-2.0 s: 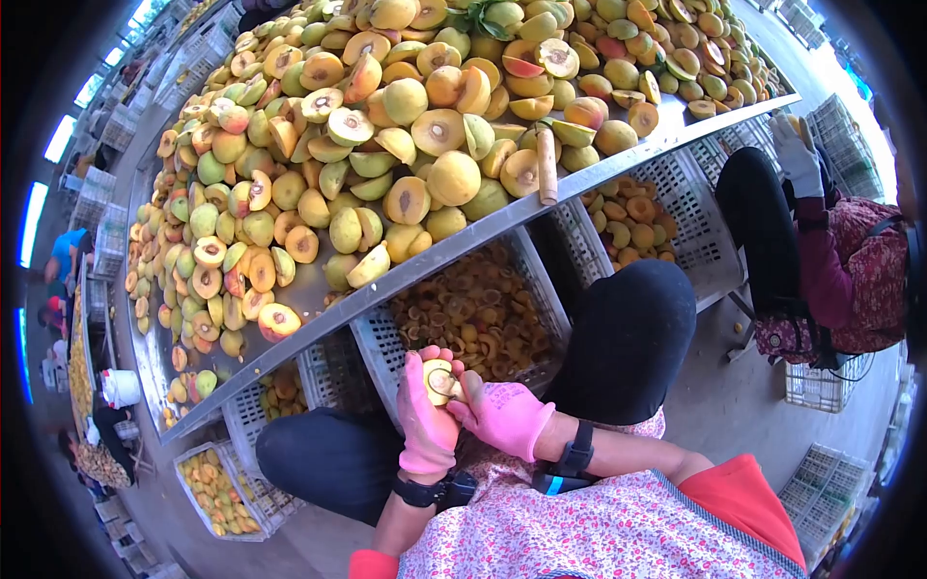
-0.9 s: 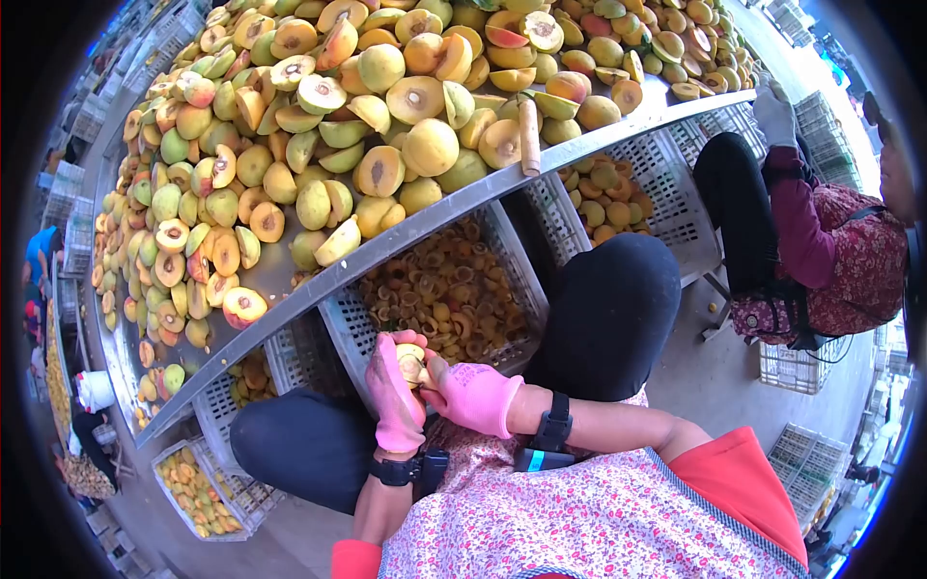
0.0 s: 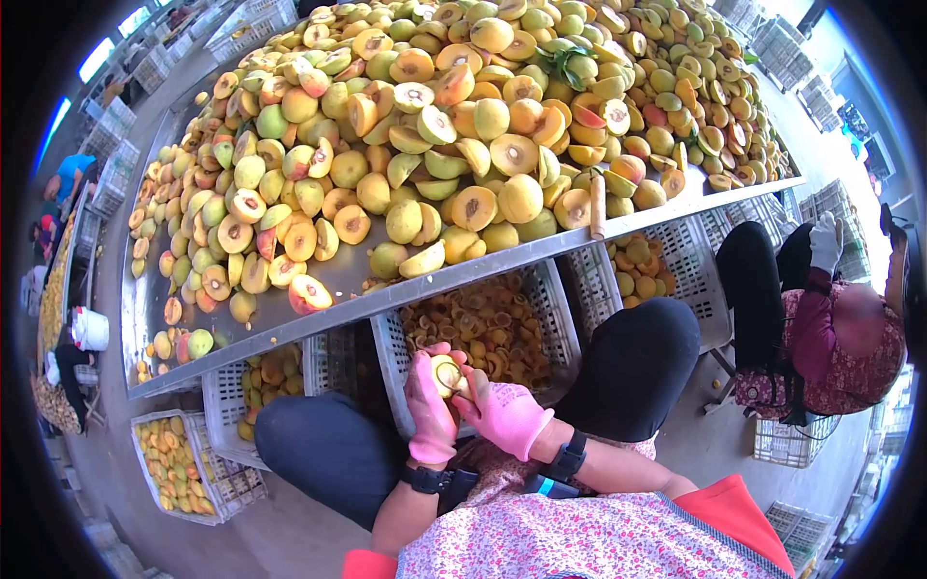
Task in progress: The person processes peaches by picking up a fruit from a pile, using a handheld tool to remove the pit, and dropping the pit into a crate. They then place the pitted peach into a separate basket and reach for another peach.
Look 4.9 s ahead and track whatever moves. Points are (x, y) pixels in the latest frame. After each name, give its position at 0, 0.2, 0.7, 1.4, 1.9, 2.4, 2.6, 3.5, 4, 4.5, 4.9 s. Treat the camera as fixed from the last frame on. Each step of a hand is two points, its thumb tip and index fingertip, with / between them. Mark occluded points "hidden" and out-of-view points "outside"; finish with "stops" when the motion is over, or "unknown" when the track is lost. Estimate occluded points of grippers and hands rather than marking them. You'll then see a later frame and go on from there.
wooden-handled loop pitting tool: (458, 382) (458, 385) (460, 390) (456, 405) (457, 400) (487, 358) (477, 359) (474, 380) (471, 363) (473, 368) (469, 382)
small yellow peach half: (443, 375) (440, 379) (444, 384) (446, 393) (451, 384) (421, 366) (438, 373) (444, 356) (457, 347) (462, 347) (459, 363)
left hand: (418, 355)/(440, 348) (412, 357)/(441, 352) (417, 365)/(445, 361) (423, 367)/(451, 374) (427, 356)/(456, 367) (400, 352)/(433, 348) (415, 365)/(440, 344) (410, 343)/(442, 324) (424, 336)/(453, 316) (436, 339)/(460, 323) (428, 334)/(462, 343)
right hand: (456, 403)/(468, 379) (455, 406)/(470, 385) (455, 410)/(472, 392) (458, 425)/(468, 422) (459, 416)/(467, 407) (472, 381)/(486, 369) (460, 375)/(469, 370) (456, 400)/(462, 389) (467, 377)/(477, 373) (468, 376)/(463, 382) (465, 387)/(467, 409)

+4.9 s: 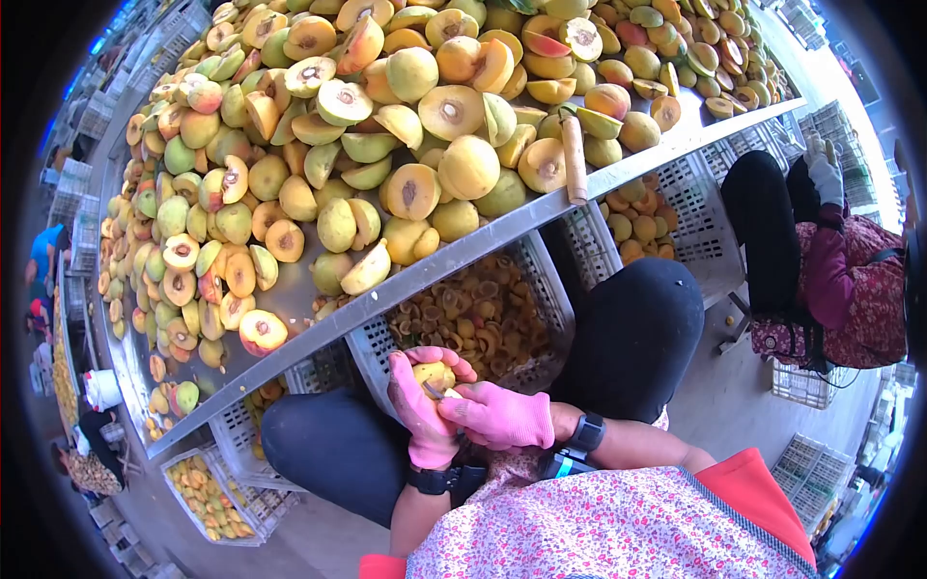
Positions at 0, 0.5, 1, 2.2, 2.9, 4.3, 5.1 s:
wooden-handled loop pitting tool: (449, 394) (451, 407) (479, 426) (442, 418) (465, 411) (466, 380) (472, 390)
small yellow peach half: (432, 379) (438, 393) (412, 381) hidden hidden hidden hidden
large red-blushed peach half: (262, 331) (262, 331) (262, 331) (379, 383) (447, 395) (243, 438) hidden
orange peach half: (284, 240) (284, 240) (284, 240) (284, 240) (284, 240) (284, 240) (302, 253)
left hand: (390, 355)/(432, 354) (400, 358)/(439, 379) (363, 369)/(402, 351) (350, 374)/(370, 342) (417, 396)/(430, 360) (229, 423)/(208, 409) (322, 262)/(294, 252)
right hand: (444, 403)/(454, 421) (457, 410)/(476, 439) (479, 451)/(488, 453) (449, 447)/(451, 411) (464, 433)/(466, 404) (472, 412)/(468, 364) (470, 412)/(482, 395)

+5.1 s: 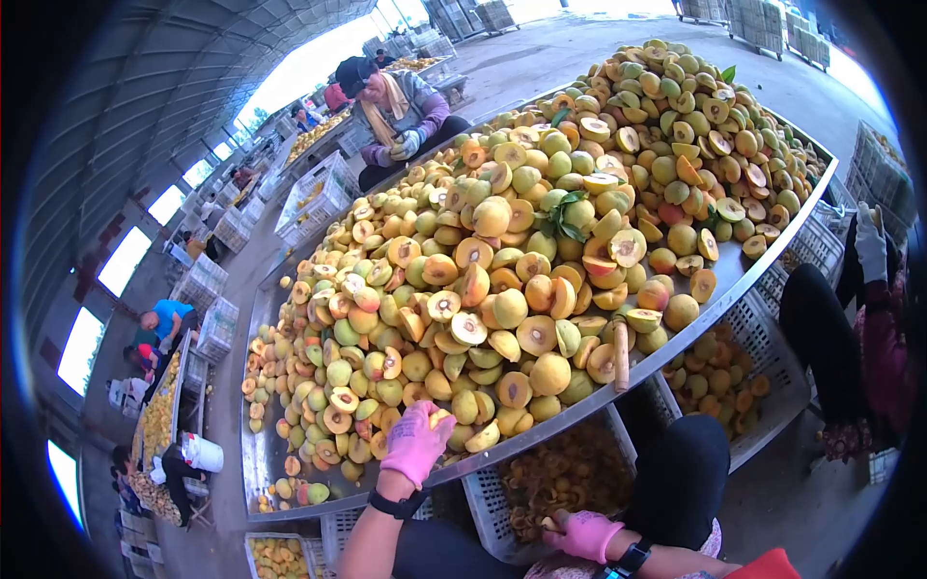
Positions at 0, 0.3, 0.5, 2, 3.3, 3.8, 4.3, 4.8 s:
wooden-handled loop pitting tool: (549, 523) (554, 498) (547, 502) (539, 537) (544, 528) (525, 519) (536, 522) (551, 535)
orange peach half: (439, 420) (483, 470) (500, 497) (524, 518) hidden hidden hidden hidden
yellow-green peach half: (412, 425) (412, 425) (412, 425) (412, 425) (406, 431) (501, 501) (528, 507) (540, 514)
left hand: (453, 428)/(434, 419) (468, 453)/(484, 449) (476, 481)/(510, 477) (495, 509)/(533, 501) (414, 425)/(398, 423) (468, 487)/(498, 477) (496, 500)/(524, 489) (510, 507)/(542, 498)
right hand: (543, 536)/(557, 528) (548, 512)/(556, 505) (540, 520)/(548, 507) (546, 523)/(547, 554) (542, 539)/(557, 528) (525, 533)/(535, 524) (534, 533)/(539, 530) (558, 520)/(559, 551)

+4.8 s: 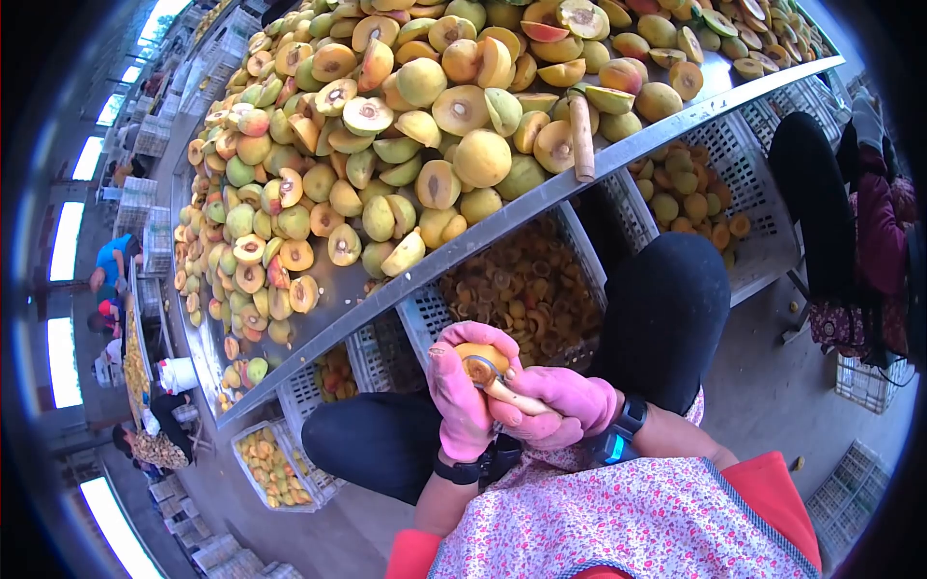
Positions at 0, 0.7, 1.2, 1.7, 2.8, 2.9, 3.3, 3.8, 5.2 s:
wooden-handled loop pitting tool: (503, 391) (501, 355) (487, 373) (462, 376) (480, 382) (478, 377) (478, 379) (478, 393) (491, 418)
pale yellow peach half: (343, 245) (343, 245) (347, 229) (417, 354) (460, 367) (457, 362) (455, 364) (455, 377) (465, 397)
left hand: (435, 356)/(485, 335) (269, 373)/(260, 358) (357, 237)/(342, 222) (362, 337)/(416, 320) (417, 371)/(452, 337) (407, 367)/(449, 333) (409, 378)/(446, 339) (410, 380)/(455, 352) (424, 359)/(484, 378)
right hand: (511, 369)/(516, 416) (506, 368)/(494, 394) (488, 394)/(477, 402) (462, 401)/(480, 379) (476, 402)/(493, 390) (475, 400)/(492, 384) (474, 402)/(492, 386) (474, 412)/(486, 411) (492, 410)/(514, 443)

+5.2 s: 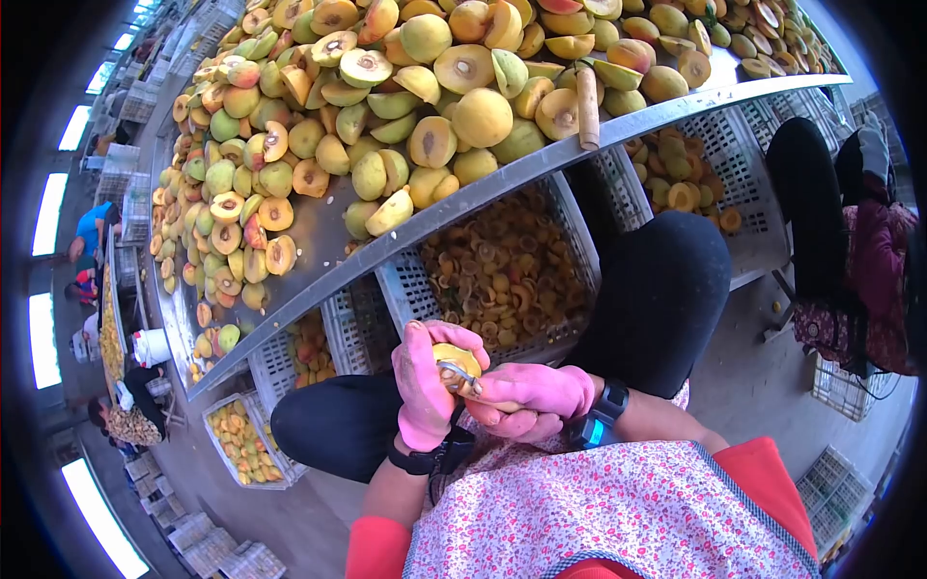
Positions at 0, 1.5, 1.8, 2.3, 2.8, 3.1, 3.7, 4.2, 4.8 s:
wooden-handled loop pitting tool: (478, 391) (528, 347) (551, 348) (542, 334) (505, 349) (489, 337) (474, 328) (478, 343) (503, 337)
pale yellow peach half: (455, 365) hidden (379, 477) hidden hidden hidden hidden hidden hidden
yellow-orange peach half: (281, 255) (281, 255) (281, 255) (278, 255) (323, 235) (374, 260) (450, 310) (455, 319) (326, 323)
left hand: (409, 322)/(472, 347) (440, 489)/(448, 471) (392, 487)/(388, 469) (274, 261)/(262, 276) (320, 251)/(303, 233) (353, 270)/(355, 229) (399, 313)/(436, 280) (418, 328)/(446, 287) (301, 330)/(305, 291)
right hand: (479, 382)/(502, 418) (552, 337)/(528, 389) (577, 339)/(546, 390) (561, 332)/(531, 376) (516, 355)/(493, 377) (485, 358)/(469, 345) (467, 355)/(490, 332) (474, 362)/(480, 359) (509, 351)/(500, 382)

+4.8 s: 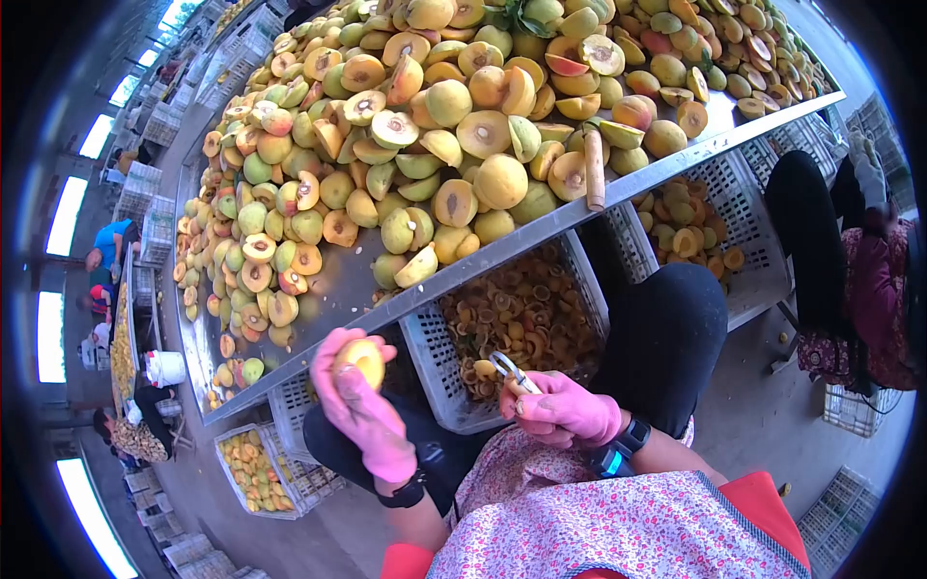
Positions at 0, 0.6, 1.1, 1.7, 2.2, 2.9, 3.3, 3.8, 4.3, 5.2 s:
wooden-handled loop pitting tool: (519, 381) (504, 384) (493, 369) (500, 374) (500, 383) (495, 378) (493, 392) (483, 406) (497, 423) (513, 365)
green-skinned peach half: (390, 271) (387, 264) (436, 346) (482, 361) (485, 366) (478, 362) (481, 374) (466, 390) (479, 401) hidden
left hand: (342, 371)/(342, 335) (389, 280)/(380, 240) (396, 320)/(448, 313) (434, 350)/(481, 334) (452, 352)/(481, 341) (452, 364)/(476, 338) (457, 348)/(486, 356) (418, 372)/(478, 372) (451, 356)/(502, 399) (325, 306)/(317, 283)
right hand: (525, 393)/(515, 420) (505, 402)/(498, 413) (493, 393)/(499, 370) (497, 397)/(511, 371) (495, 401)/(511, 387) (491, 395)/(505, 391) (489, 407)/(503, 403) (483, 416)/(478, 424) (498, 412)/(512, 449) (529, 385)/(520, 360)

